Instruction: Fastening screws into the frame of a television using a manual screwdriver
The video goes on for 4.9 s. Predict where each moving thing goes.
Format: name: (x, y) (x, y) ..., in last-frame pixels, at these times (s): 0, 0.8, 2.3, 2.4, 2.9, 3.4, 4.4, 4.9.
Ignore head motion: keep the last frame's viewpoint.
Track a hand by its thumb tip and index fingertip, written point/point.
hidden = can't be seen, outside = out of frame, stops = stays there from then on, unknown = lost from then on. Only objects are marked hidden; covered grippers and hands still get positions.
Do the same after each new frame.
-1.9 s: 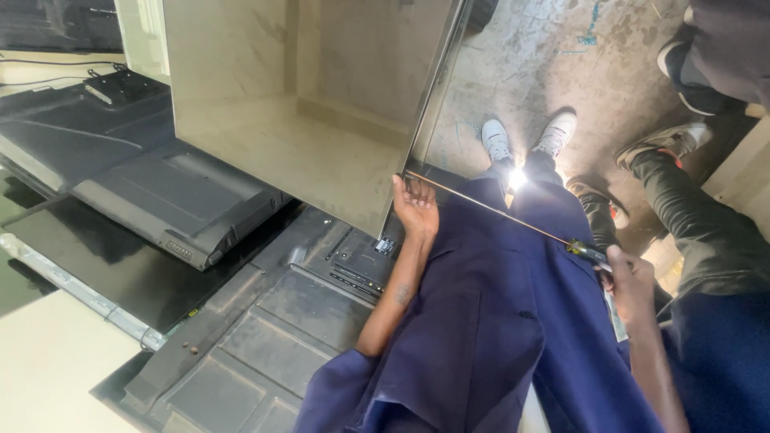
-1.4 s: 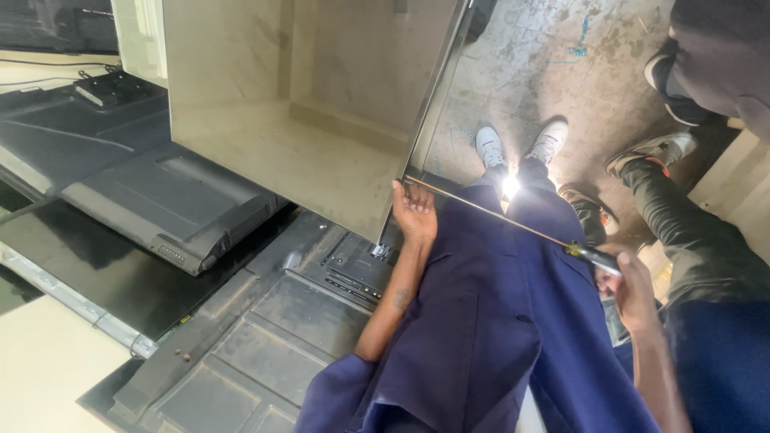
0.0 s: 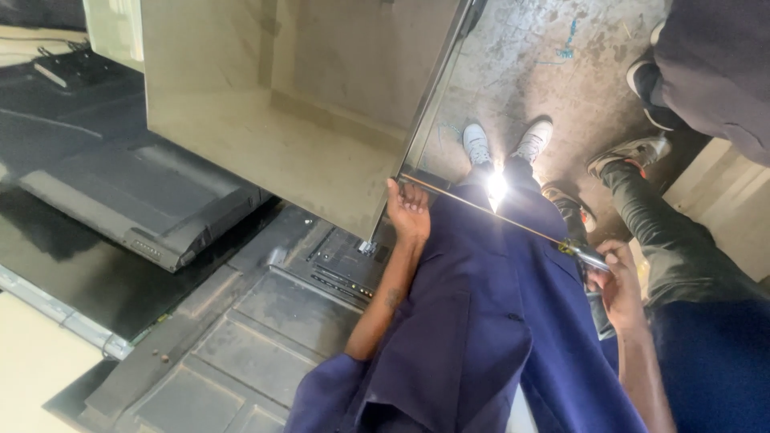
left hand: (390, 182)/(400, 206) (389, 182)/(401, 205) (389, 180)/(401, 204) (389, 180)/(401, 203) (388, 180)/(400, 203) (387, 180)/(400, 202) (388, 176)/(403, 192) (395, 177)/(409, 191)
right hand: (604, 256)/(596, 258) (600, 250)/(601, 256) (591, 250)/(589, 268) (586, 256)/(586, 257) (583, 252)/(581, 266) (580, 248)/(583, 269) (572, 249)/(575, 245) (569, 248)/(570, 264)

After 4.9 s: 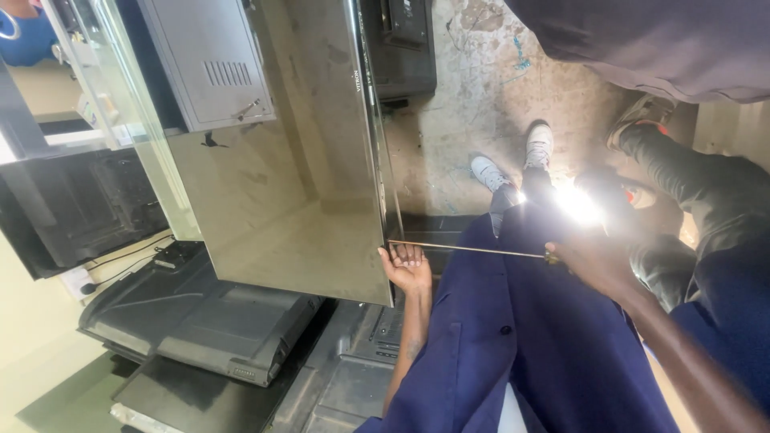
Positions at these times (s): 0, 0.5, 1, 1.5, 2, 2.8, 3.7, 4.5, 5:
long screwdriver with black and yellow handle: (496, 251) (490, 254) (491, 254) (493, 253) (486, 253) (402, 83) (280, 87) (293, 75) outside
handful of small black screws: hidden hidden hidden hidden hidden (372, 230) (388, 210) (393, 124) hidden
left hand: (380, 247)/(395, 253) (378, 249)/(393, 256) (378, 250)/(393, 261) (378, 250)/(393, 263) (376, 250)/(389, 262) (345, 218)/(355, 200) (320, 203)/(349, 123) (336, 96)/(379, 30) outside
right hand: (547, 249)/(561, 262) (542, 253)/(553, 261) (539, 261)/(551, 261) (538, 257)/(555, 268) (532, 255)/(554, 269) (444, 256)/(442, 231) (390, 208)/(386, 203) (393, 105)/(382, 94) outside

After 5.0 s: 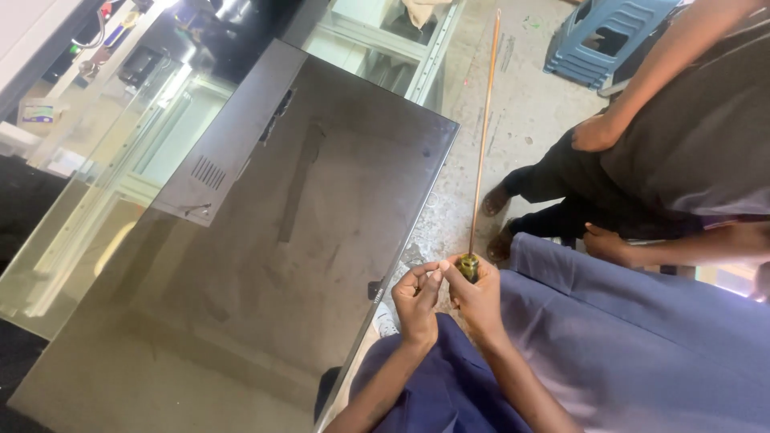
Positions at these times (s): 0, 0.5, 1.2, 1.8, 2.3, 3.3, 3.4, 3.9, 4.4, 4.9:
long screwdriver with black and yellow handle: (480, 168) (398, 146) (563, 99) (561, 124) (567, 165) (555, 173) stops
left hand: (440, 272)/(438, 266) (375, 203)/(380, 200) (431, 72)/(433, 71) (462, 76)/(465, 77) (478, 119)/(479, 125) (468, 138)/(472, 134) stops
right hand: (441, 263)/(444, 268) (420, 206)/(417, 196) (648, 99)/(636, 109) (638, 129)/(628, 139) (607, 168)/(602, 176) (551, 168)/(554, 173) (550, 168)/(554, 173) (548, 169)/(552, 173) (551, 163)/(551, 168) (547, 162)/(544, 170)

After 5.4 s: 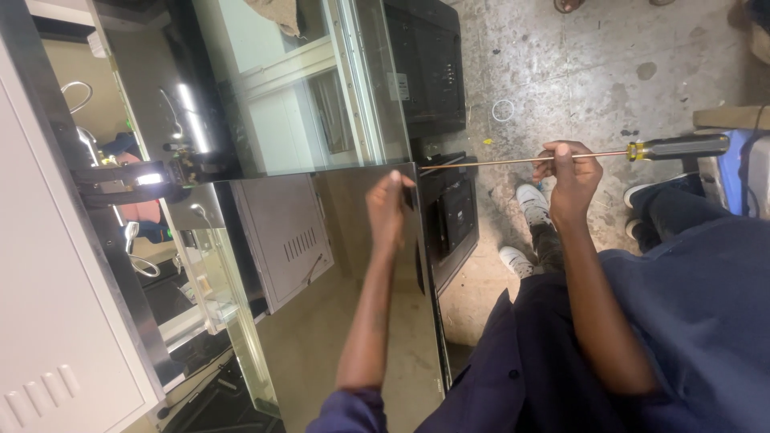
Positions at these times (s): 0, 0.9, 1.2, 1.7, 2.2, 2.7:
long screwdriver with black and yellow handle: (574, 156) (570, 155) (569, 148) (560, 148) (557, 148) (576, 142)
left hand: (397, 175)/(412, 186) (414, 157)/(413, 161) (414, 159)/(414, 162) (412, 159)/(409, 169) (414, 149)/(395, 168) (462, 164)/(441, 168)
right hand: (560, 144)/(548, 155) (541, 145)/(534, 160) (535, 145)/(528, 152) (526, 147)/(518, 165) (520, 142)/(515, 161) (518, 141)/(514, 154)

